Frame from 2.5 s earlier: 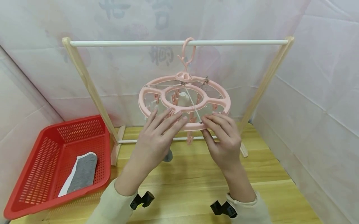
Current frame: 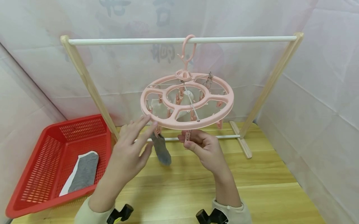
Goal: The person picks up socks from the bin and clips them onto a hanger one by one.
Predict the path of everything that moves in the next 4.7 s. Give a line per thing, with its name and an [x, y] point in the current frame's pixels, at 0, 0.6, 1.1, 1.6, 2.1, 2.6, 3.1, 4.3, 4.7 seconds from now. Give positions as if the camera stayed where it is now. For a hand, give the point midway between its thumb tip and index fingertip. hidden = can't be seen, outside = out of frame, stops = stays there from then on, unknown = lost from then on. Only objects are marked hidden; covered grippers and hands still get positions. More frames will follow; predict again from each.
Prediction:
gray sock: [85, 171] [85, 171] [89, 171] [88, 168] [96, 170] [96, 170] [97, 171] [93, 173] [92, 173]
left hand: [157, 133] [101, 143] [97, 161] [99, 168] [100, 173] [102, 172] [101, 170] [96, 163] [97, 161]

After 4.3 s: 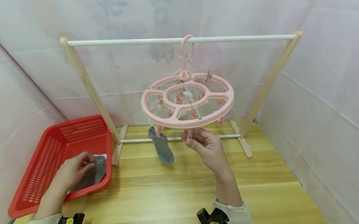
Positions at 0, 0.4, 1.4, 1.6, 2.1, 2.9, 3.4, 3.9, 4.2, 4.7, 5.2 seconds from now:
gray sock: [93, 173] [93, 173] [94, 162] [95, 158] [107, 154] [134, 157] [157, 158] [173, 160] [180, 160] [185, 159] [186, 158]
left hand: [97, 164] [98, 161] [95, 152] [94, 149] [103, 146] [132, 149] [156, 150] [173, 152] [180, 152] [185, 150] [186, 148]

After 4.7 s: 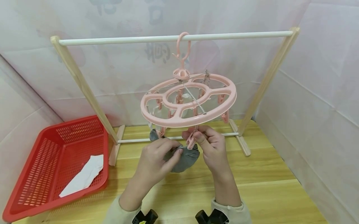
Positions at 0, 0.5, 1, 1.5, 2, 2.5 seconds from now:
left hand: [186, 150] [188, 147] [188, 147] [183, 138] [186, 124] unknown

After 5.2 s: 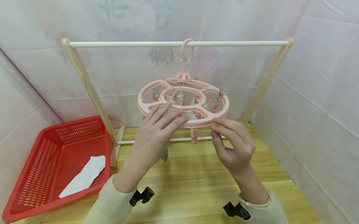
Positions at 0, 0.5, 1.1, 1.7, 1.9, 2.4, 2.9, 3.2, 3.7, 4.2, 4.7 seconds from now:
white sock: [84, 177] [84, 177] [84, 177] [84, 177] [84, 177] [84, 177] [84, 177] [84, 177] [84, 177] [99, 164] [99, 162]
left hand: [185, 121] [182, 121] [181, 121] [183, 121] [184, 122] [158, 127] [117, 134] [104, 139] [100, 154] [103, 164] [105, 169]
right hand: [216, 129] [206, 133] [196, 128] [196, 132] stops

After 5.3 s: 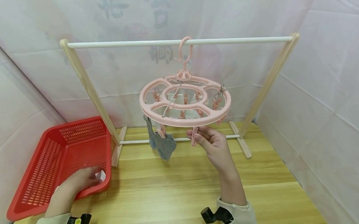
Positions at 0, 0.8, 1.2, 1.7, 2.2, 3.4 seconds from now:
white sock: [100, 176] [95, 176] [102, 169] [132, 167] [161, 166] hidden
left hand: [107, 176] [104, 166] [108, 156] [134, 154] [161, 154] unknown

